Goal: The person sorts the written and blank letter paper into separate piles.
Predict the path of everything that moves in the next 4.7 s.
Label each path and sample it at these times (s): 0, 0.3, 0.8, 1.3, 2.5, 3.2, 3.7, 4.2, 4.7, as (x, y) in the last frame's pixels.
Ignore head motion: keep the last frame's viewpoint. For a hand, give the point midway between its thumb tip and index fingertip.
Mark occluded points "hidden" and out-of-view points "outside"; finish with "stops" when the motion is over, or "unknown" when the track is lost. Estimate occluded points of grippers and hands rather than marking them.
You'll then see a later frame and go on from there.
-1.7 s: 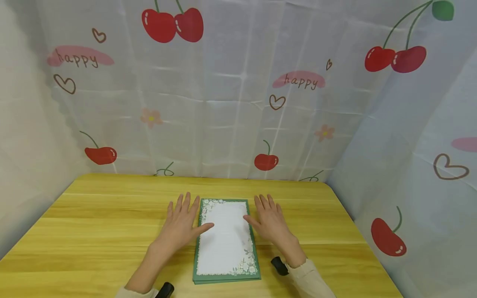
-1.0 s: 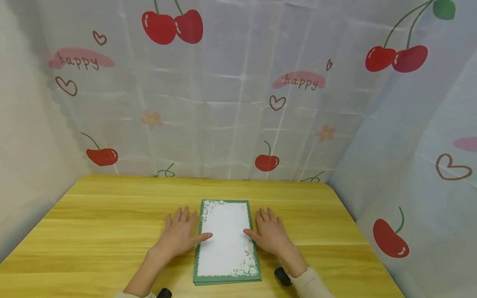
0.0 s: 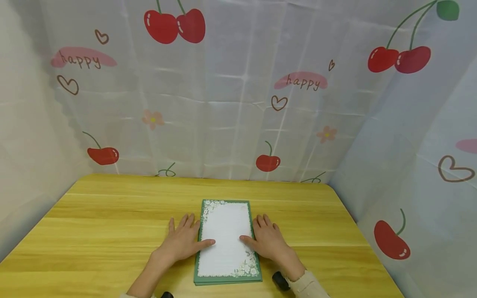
blank green-bordered letter paper: (227, 239) (227, 239) (227, 238) (228, 237) (227, 230) (226, 225) (217, 226) (197, 227) (179, 230)
left hand: (208, 231) (208, 231) (210, 228) (210, 222) (206, 216) (201, 214) (193, 216) (173, 216) (155, 217)
right hand: (249, 227) (248, 227) (248, 226) (248, 224) (252, 216) (253, 211) (246, 212) (228, 213) (209, 217)

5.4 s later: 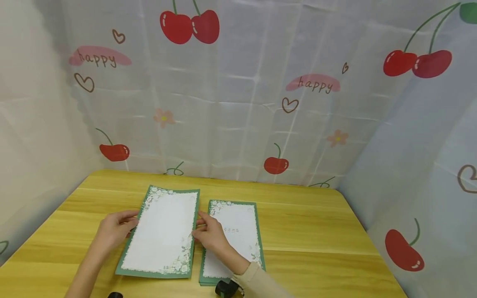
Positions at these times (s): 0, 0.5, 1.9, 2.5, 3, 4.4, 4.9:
blank green-bordered letter paper: (165, 231) (157, 233) (152, 241) stops
left hand: (139, 217) (133, 218) (131, 227) (137, 223) (177, 219) (213, 238) (212, 238)
right hand: (197, 222) (190, 225) (183, 237) (191, 225) (218, 219) (264, 238) (260, 236)

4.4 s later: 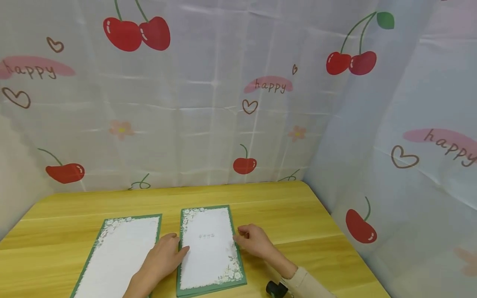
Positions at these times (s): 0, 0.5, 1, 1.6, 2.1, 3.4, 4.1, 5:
written green-bordered letter paper: (209, 248) (209, 248) (208, 247) (208, 246) (208, 245) (207, 235) (214, 234) (254, 231)
left hand: (186, 248) (186, 248) (186, 246) (186, 244) (187, 242) (182, 232) (189, 232) (230, 230)
right hand: (239, 238) (234, 237) (233, 238) (232, 237) (232, 235) (234, 223) (242, 223) (279, 222)

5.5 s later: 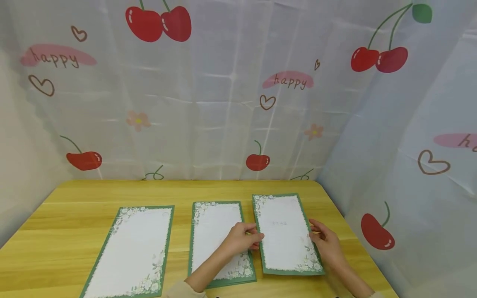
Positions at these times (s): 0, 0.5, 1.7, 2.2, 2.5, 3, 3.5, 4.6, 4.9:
written green-bordered letter paper: (285, 233) (291, 236) (291, 242) stops
left hand: (263, 230) (270, 232) (268, 242) (268, 242) (268, 243) (251, 232) (223, 229) (202, 241) (202, 241)
right hand: (312, 226) (317, 229) (315, 237) (314, 237) (308, 233) (281, 227) (264, 229) (248, 240) (247, 240)

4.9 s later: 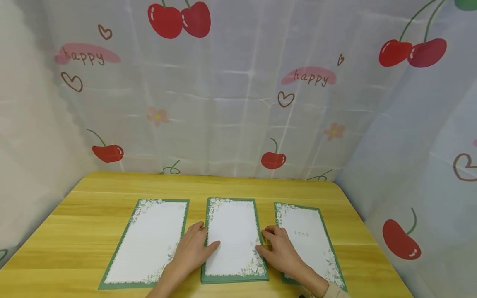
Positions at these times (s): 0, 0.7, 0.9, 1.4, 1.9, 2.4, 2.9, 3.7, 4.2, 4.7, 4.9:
blank green-bordered letter paper: (233, 237) (233, 236) (234, 236) (235, 235) (236, 228) (236, 221) (232, 222) (197, 226) (172, 229) (157, 231) (155, 234)
left hand: (215, 237) (215, 235) (216, 233) (216, 225) (215, 221) (210, 216) (207, 216) (171, 219) (144, 223) (128, 226) (126, 227)
right hand: (260, 239) (259, 239) (259, 238) (259, 233) (262, 226) (265, 219) (262, 220) (227, 223) (203, 227) (189, 230) (187, 232)

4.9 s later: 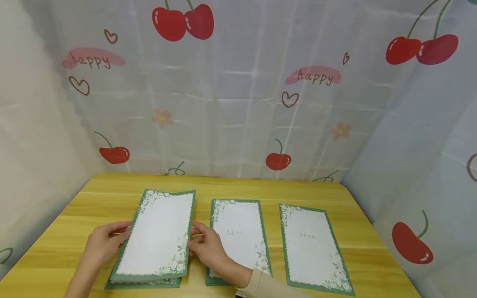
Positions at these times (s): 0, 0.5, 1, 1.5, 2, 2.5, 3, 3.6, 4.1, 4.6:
left hand: (132, 227) (131, 234) (132, 238) (135, 232) (183, 228) (211, 237) (214, 244) (216, 243) (217, 240) (217, 235)
right hand: (191, 233) (184, 238) (182, 243) (187, 237) (232, 227) (264, 230) (266, 237) (264, 238) (263, 235) (265, 230)

